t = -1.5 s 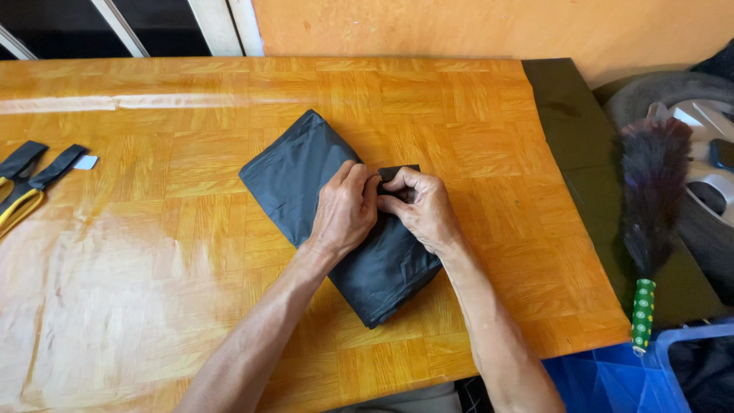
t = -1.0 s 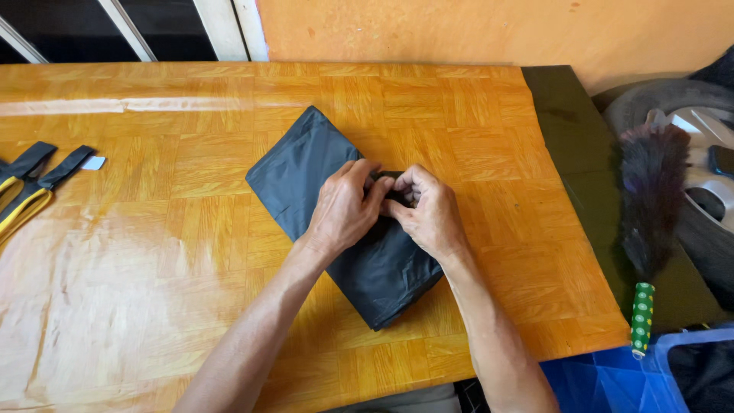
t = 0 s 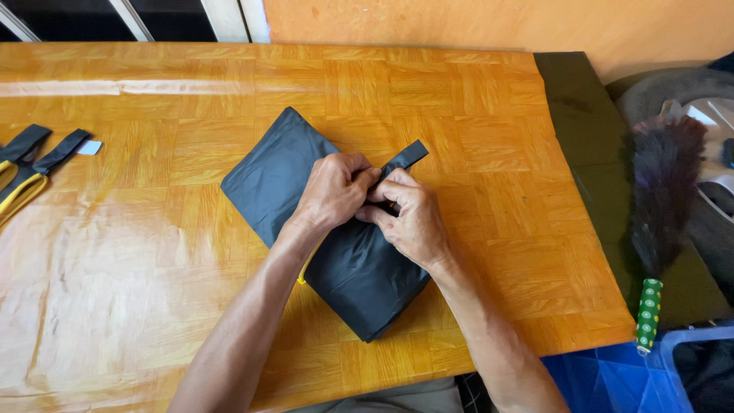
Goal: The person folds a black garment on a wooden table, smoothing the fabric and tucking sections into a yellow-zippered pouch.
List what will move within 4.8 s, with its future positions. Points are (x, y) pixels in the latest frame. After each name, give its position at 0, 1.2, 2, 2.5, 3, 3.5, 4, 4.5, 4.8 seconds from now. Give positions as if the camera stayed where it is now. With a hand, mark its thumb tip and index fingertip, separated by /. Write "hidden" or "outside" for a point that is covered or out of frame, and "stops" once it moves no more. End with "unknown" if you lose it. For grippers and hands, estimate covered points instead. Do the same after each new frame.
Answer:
folded black garment: (287, 177) (298, 153) (378, 113) (372, 115) (374, 111) (382, 98) (373, 108) (361, 104) (363, 105)
black pouch with yellow zipper: (364, 273) (357, 260) (381, 201) (378, 200) (379, 208) (382, 189) (381, 193) (374, 187) (370, 179)
left hand: (374, 172)/(377, 177) (369, 170)/(372, 146) (378, 177)/(324, 125) (372, 175)/(323, 152) (375, 177)/(332, 172) (354, 160)/(337, 144) (343, 152)/(336, 162) (334, 148)/(316, 154) (368, 171)/(327, 148)
right hand: (356, 210)/(363, 202) (357, 195)/(384, 154) (407, 149)/(426, 137) (420, 144)/(424, 151) (420, 159)/(426, 165) (415, 150)/(429, 149) (419, 147)/(426, 156) (406, 151)/(415, 149) (397, 156)/(418, 135)

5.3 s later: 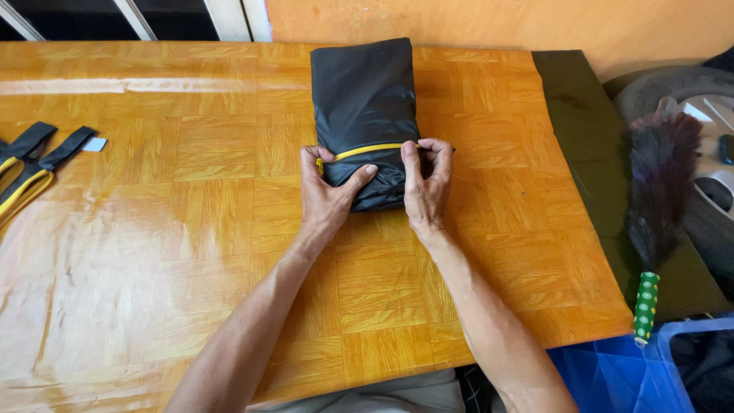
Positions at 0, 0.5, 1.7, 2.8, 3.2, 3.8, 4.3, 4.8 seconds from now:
folded black garment: (364, 102) (361, 100) (387, 128) (377, 143) (373, 150) (373, 156) (372, 151) (371, 162)
black pouch with yellow zipper: (370, 180) (373, 185) (372, 214) (366, 218) stops
left hand: (368, 167)/(326, 153) (336, 156)/(325, 166) (362, 204)/(349, 160) (362, 200)/(344, 131) (359, 193)/(350, 159) (351, 210)/(348, 175) (367, 194)/(346, 146) (363, 200)/(348, 159)
right hand: (408, 142)/(419, 143) (413, 142)/(417, 148) (389, 197)/(404, 159) (391, 181)/(407, 154) (384, 186)/(405, 161) (384, 206)/(403, 174) (380, 171)/(409, 134) (375, 185)/(408, 148)

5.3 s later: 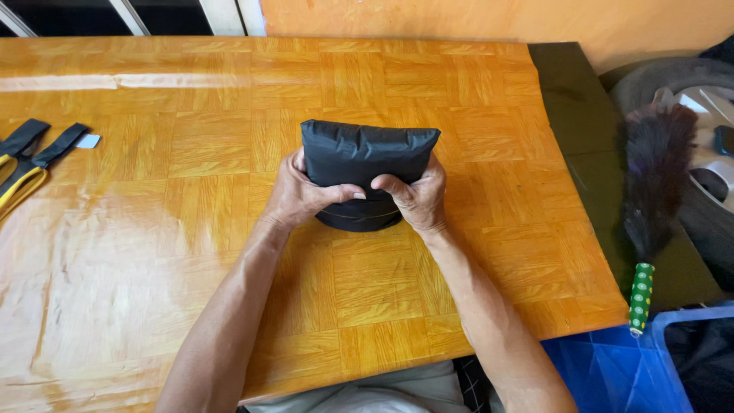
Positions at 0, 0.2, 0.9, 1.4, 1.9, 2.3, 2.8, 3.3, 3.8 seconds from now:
folded black garment: (366, 158) (364, 165) (358, 164) (358, 167) (359, 169) (349, 145) (338, 142) (343, 141) (348, 129)
black pouch with yellow zipper: (360, 216) (361, 217) (353, 217) (354, 219) (355, 220) (352, 205) (344, 186) (345, 184) (347, 171)
left hand: (358, 199)/(343, 161) (356, 203)/(341, 167) (362, 192)/(339, 148) (361, 198)/(337, 147) (358, 199)/(338, 166) (339, 167)/(305, 132) (342, 201)/(299, 169) (324, 198)/(298, 180) (321, 180)/(306, 160)
right hand: (371, 177)/(396, 147) (370, 181)/(394, 152) (365, 187)/(386, 157) (373, 178)/(396, 146) (369, 177)/(386, 161) (375, 149)/(409, 118) (357, 201)/(388, 171) (358, 194)/(387, 173) (375, 174)/(390, 163)

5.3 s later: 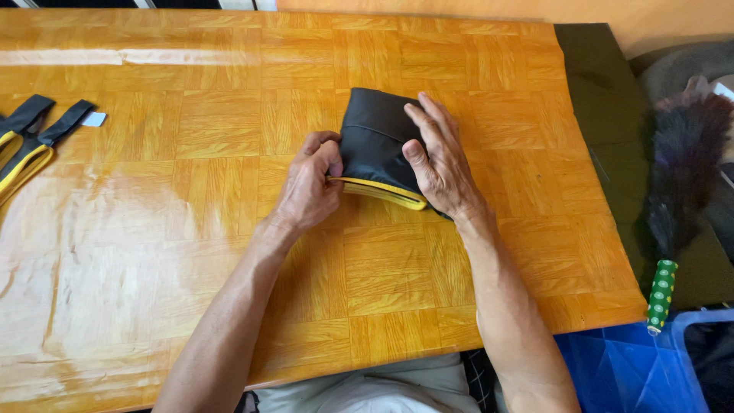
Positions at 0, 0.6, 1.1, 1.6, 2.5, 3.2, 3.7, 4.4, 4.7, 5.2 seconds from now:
black pouch with yellow zipper: (384, 149) (396, 167) (379, 170) (388, 140) (405, 176) (403, 172) (397, 148) (413, 128) (370, 169) (370, 175)
left hand: (333, 177)/(333, 171) (342, 205)/(337, 199) (367, 182)/(333, 154) (408, 210)/(386, 150) (410, 217)/(398, 228) (366, 158)/(343, 140) (389, 170)/(349, 128) (364, 160)/(349, 163) (368, 157)/(354, 154) (330, 124)/(338, 133)
right hand: (405, 141)/(405, 104) (436, 123)/(400, 116) (374, 156)/(392, 106) (446, 119)/(384, 106) (394, 146)/(388, 120) (390, 143)/(414, 96) (422, 115)/(416, 116) (453, 97)/(447, 107) (393, 129)/(387, 146) (409, 129)/(388, 138)

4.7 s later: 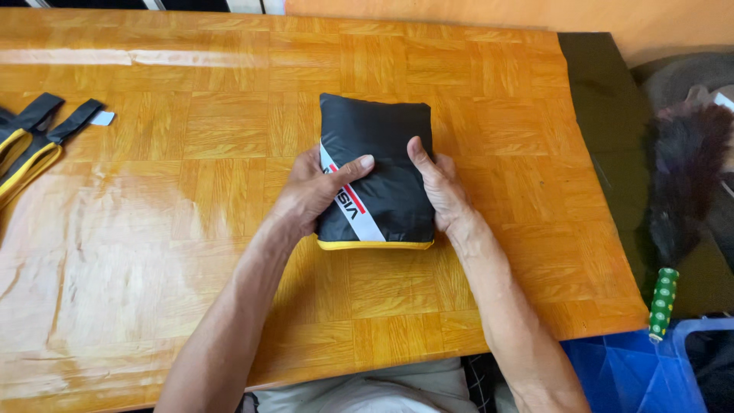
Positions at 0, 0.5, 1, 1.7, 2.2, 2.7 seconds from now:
black pouch with yellow zipper: (376, 174) (376, 180) (381, 201) (367, 185) (365, 182) (364, 177)
left hand: (376, 162)/(361, 159) (339, 129)/(346, 137) (357, 149)/(359, 147) (373, 182)/(376, 140) (371, 182)/(373, 140) (370, 176)/(373, 135)
right hand: (400, 135)/(393, 152) (417, 136)/(394, 144) (432, 122)/(384, 132) (367, 171)/(384, 132) (361, 173)/(380, 133) (360, 166)/(377, 128)

